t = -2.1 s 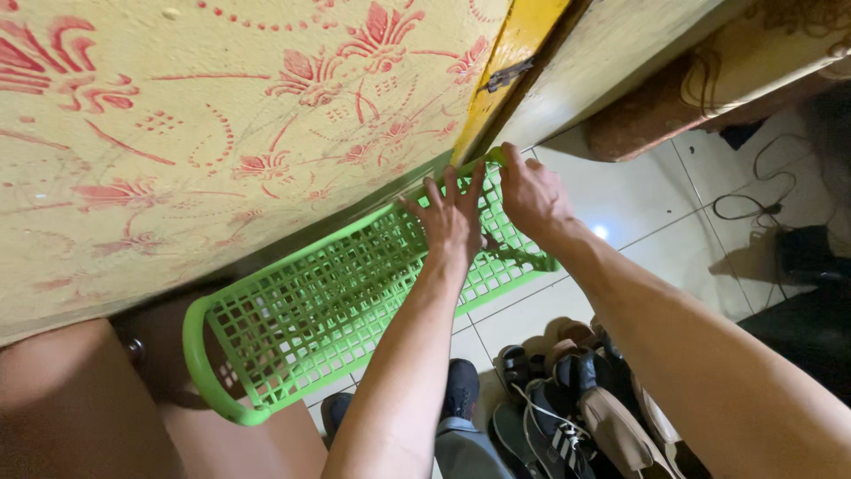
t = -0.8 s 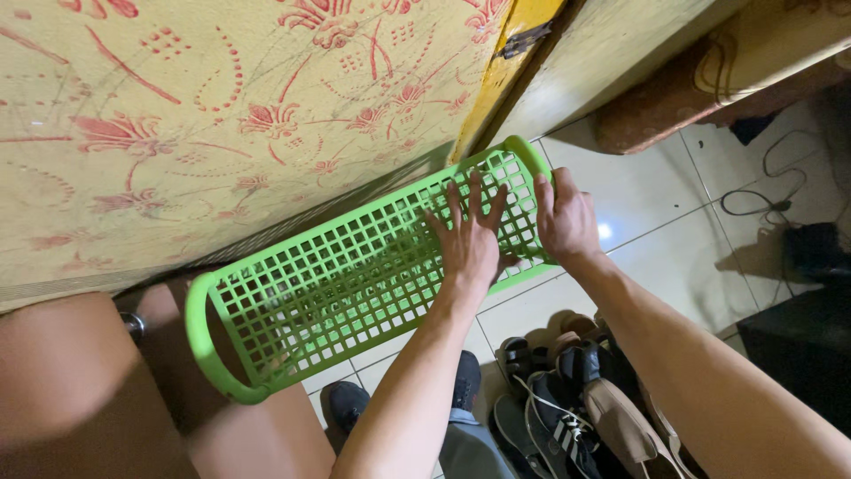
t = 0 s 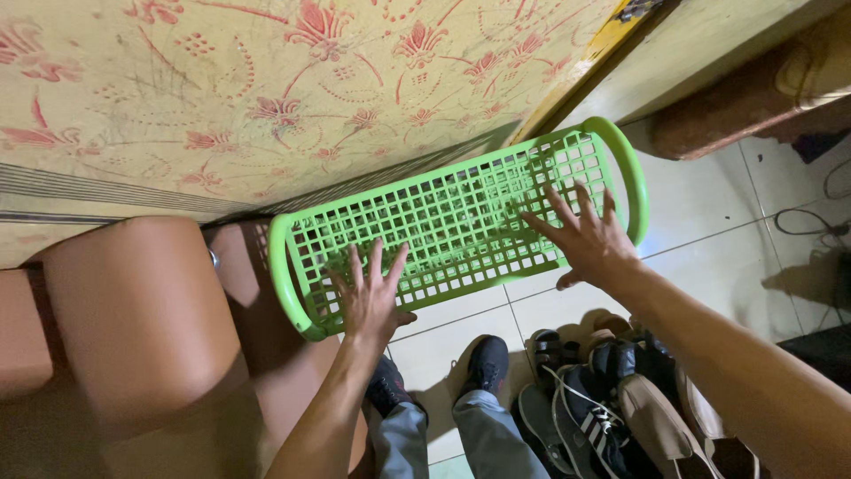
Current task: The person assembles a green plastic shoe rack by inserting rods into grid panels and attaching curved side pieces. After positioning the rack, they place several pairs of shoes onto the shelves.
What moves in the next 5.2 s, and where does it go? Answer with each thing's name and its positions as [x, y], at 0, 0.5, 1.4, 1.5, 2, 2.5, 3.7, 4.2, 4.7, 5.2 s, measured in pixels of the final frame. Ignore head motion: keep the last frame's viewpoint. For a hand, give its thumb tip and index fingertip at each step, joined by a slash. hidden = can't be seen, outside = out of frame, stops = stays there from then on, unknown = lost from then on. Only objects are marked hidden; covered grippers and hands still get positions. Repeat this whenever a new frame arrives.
green plastic shoe rack: [449, 230] [446, 230] [436, 234] [439, 233] [388, 310] stops
tan loafer: [661, 430] [661, 430] [661, 430] [661, 430] [661, 430] [661, 430] [661, 430] [648, 462] [627, 472] [517, 459]
left hand: [402, 308]/[403, 244] [405, 322]/[400, 245] [479, 294]/[457, 219] [479, 297]/[459, 221] [489, 314]/[466, 259] [511, 437]/[490, 374] outside outside outside outside
right hand: [560, 293]/[524, 211] [554, 281]/[517, 209] [560, 203]/[591, 140] [557, 206]/[590, 141] [562, 257]/[583, 185] [546, 427]/[564, 358] outside outside outside outside

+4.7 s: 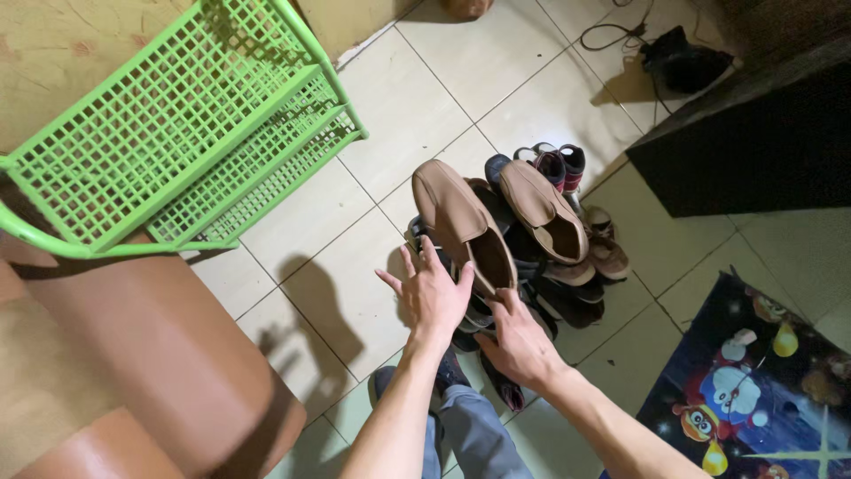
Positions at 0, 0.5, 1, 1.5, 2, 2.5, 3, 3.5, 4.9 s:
tan loafer: [464, 229] [353, 246] [284, 293] [252, 281] [201, 238] [177, 224] [180, 226] [167, 231] [167, 231]
left hand: [468, 268]/[420, 241] [351, 284]/[308, 261] [278, 327]/[229, 313] [248, 309]/[197, 304] [230, 293]/[175, 272] [217, 285]/[178, 259] [217, 285]/[191, 254] [296, 279]/[258, 241] [524, 282]/[510, 236]
right hand: [481, 340]/[491, 304] [410, 361]/[388, 333] [332, 374]/[322, 354] [302, 330]/[295, 318] [231, 274]/[229, 264] [191, 246]/[188, 238] [202, 254]/[182, 231] [296, 265]/[284, 210] [559, 286]/[568, 268]

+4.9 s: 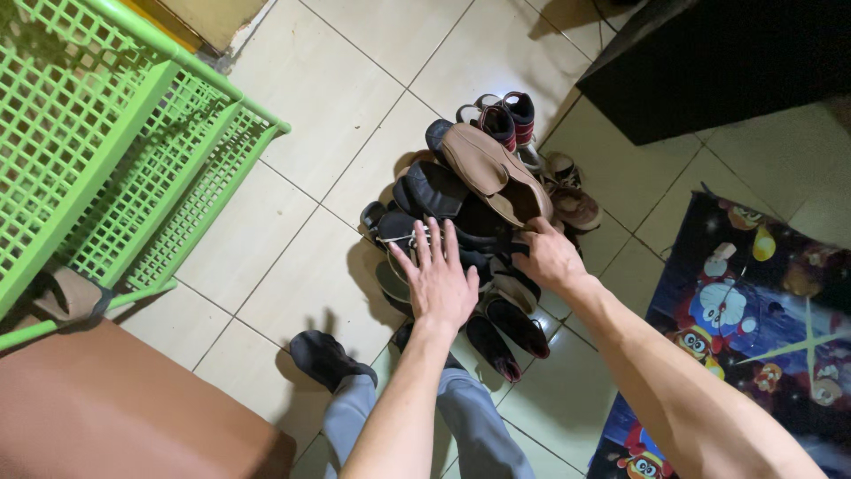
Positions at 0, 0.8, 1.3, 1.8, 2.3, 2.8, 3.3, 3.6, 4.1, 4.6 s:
tan loafer: [495, 176] [331, 257] [216, 320] [143, 302] [114, 262] [95, 271] [91, 274] [85, 286] stops
left hand: [472, 268]/[444, 220] [324, 287]/[272, 258] [214, 358]/[147, 355] [148, 368]/[87, 357] [137, 341]/[69, 314] [135, 330]/[95, 308] [140, 330]/[80, 303] [158, 378]/[63, 365] outside outside
right hand: [515, 258]/[522, 235] [408, 369]/[371, 335] [293, 395]/[273, 382] [210, 356]/[203, 344] [149, 297]/[141, 286] [106, 290]/[99, 280] [129, 297]/[78, 267] [177, 365]/[125, 313] outside outside

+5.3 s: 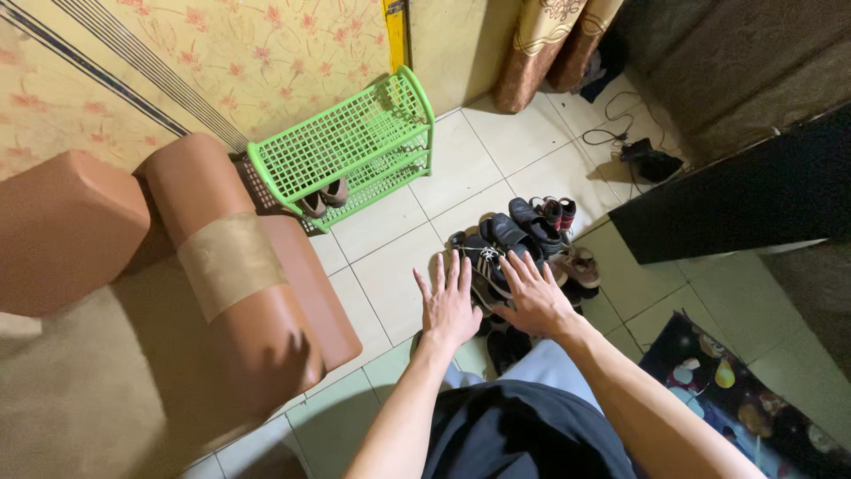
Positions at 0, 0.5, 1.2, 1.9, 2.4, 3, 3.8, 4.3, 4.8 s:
black leather loafer: [515, 241] [515, 241] [515, 241] [513, 229] [515, 218] [436, 191] [378, 146] [368, 147] [370, 150]
left hand: [477, 311]/[464, 258] [545, 289]/[525, 247] [540, 271]/[524, 242] [523, 269]/[511, 244] [514, 253]/[519, 247] [444, 227]/[447, 222] [365, 199]/[360, 171] stops
right hand: [494, 310]/[504, 257] [565, 288]/[564, 244] [545, 273]/[536, 252] [531, 262]/[527, 251] [541, 265]/[537, 253] [471, 227]/[463, 218] [396, 175]/[396, 169] [382, 164]/[381, 157] [380, 170]/[379, 156]

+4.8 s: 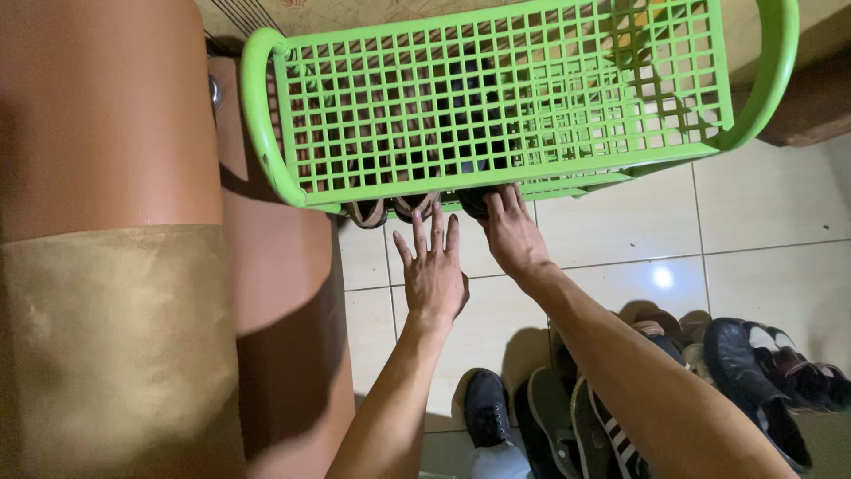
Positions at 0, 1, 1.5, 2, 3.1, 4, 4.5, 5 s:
black leather loafer: [753, 389] [753, 389] [719, 396] [714, 399] [698, 362] [549, 179] [528, 168] [527, 165]
left hand: [440, 267]/[448, 215] outside/[703, 419] outside/[727, 460] outside/[743, 461] [645, 432]/[667, 427] [469, 263]/[490, 208] [475, 239]/[489, 198] [474, 247]/[501, 199]
right hand: [481, 218]/[491, 191] outside/[734, 439] outside outside outside/[721, 472] [554, 248]/[555, 228] [535, 201]/[532, 180] [537, 219]/[536, 170]

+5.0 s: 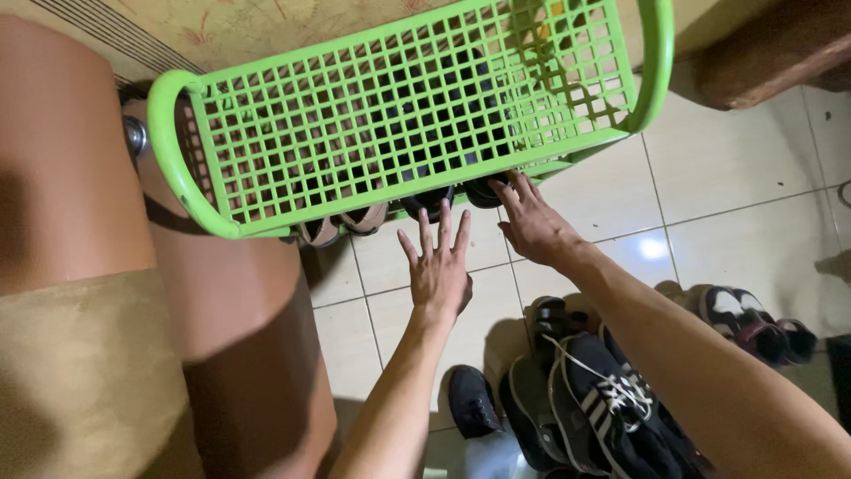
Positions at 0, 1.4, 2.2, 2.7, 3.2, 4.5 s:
black leather loafer: [484, 173] [466, 167] stops
beige lace-up sneaker: outside outside outside outside outside [384, 363]
left hand: [442, 259]/[464, 208] outside outside outside outside [408, 414]/[384, 354]
right hand: [502, 225]/[495, 176] outside outside outside outside [450, 404]/[428, 382]

